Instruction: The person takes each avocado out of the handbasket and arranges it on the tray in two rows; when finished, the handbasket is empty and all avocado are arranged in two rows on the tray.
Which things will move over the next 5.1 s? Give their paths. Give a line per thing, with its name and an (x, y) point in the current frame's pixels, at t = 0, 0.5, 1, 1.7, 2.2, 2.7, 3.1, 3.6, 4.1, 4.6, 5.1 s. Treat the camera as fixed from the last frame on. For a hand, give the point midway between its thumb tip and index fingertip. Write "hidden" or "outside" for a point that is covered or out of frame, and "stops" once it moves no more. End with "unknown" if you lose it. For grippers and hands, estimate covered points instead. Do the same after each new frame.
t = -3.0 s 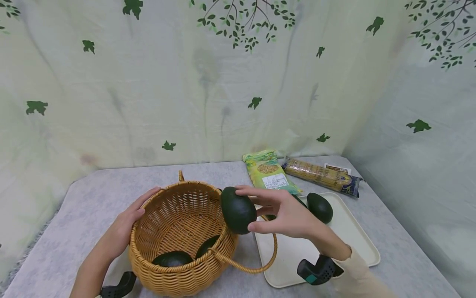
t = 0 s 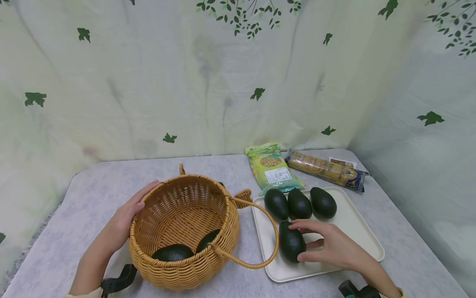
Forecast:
right hand: (286, 241) (287, 240) (283, 213) (245, 197) (214, 193) (191, 197) (176, 203) (160, 213) (152, 217) (159, 231) (163, 240)

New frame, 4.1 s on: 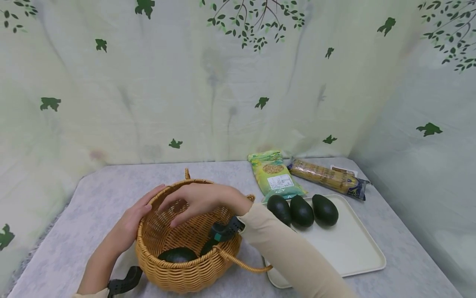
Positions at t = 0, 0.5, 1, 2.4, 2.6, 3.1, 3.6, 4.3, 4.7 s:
dark green avocado: (178, 256) (178, 256) (179, 257) (194, 246) (193, 236) (196, 231) (193, 232) (188, 237) (188, 236)
right hand: (159, 219) (165, 233) (169, 242) (167, 239) (167, 227) (170, 222) (177, 231) stops

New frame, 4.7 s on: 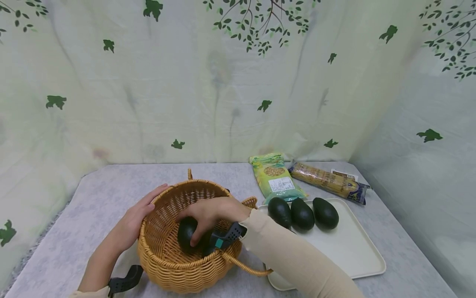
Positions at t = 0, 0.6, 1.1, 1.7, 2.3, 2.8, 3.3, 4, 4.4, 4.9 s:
dark green avocado: (190, 235) (193, 236) (188, 231) (182, 222) (182, 219) (188, 214) (198, 211) (216, 210) (238, 211) (262, 214)
right hand: (177, 231) (179, 233) (176, 228) (170, 219) (171, 217) (178, 212) (189, 209) (209, 207) (231, 208) (256, 212)

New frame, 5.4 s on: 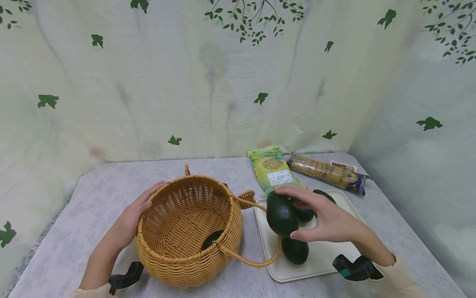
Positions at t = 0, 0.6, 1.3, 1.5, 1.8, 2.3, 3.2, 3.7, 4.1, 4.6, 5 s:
dark green avocado: (295, 248) (295, 248) (295, 248) (295, 248) (295, 248) (295, 248) (295, 248) (295, 248) (275, 244) (286, 245) (289, 244)
dark green avocado: (282, 214) (301, 222) (318, 234) (320, 238) (319, 242) (317, 243) (317, 247) stops
right hand: (275, 212) (295, 218) (311, 229) (311, 233) (310, 237) (309, 239) (306, 233) (282, 233) (268, 238) (280, 241) (281, 240)

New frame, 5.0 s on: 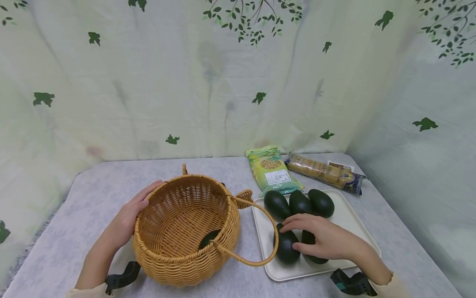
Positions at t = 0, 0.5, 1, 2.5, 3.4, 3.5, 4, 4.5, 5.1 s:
dark green avocado: (286, 243) (286, 239) (279, 239) (267, 244) stops
dark green avocado: (209, 240) (209, 240) (209, 240) (209, 240) (209, 240) (209, 240) (207, 241) (202, 231) (200, 231)
right hand: (279, 239) (282, 237) (280, 227) (187, 203) (182, 226) (183, 230) (185, 231) (182, 224) (191, 234)

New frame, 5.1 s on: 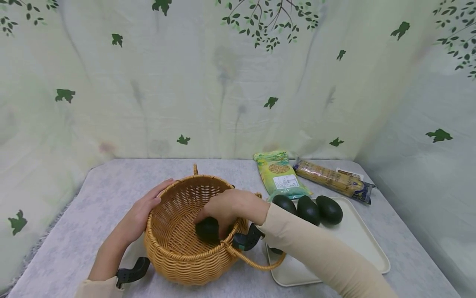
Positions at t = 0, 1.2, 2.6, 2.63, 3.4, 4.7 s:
dark green avocado: (209, 230) (200, 228) (197, 225) (196, 225) (202, 205) (279, 203)
right hand: (200, 232) (190, 228) (185, 221) (184, 221) (198, 196) (272, 186)

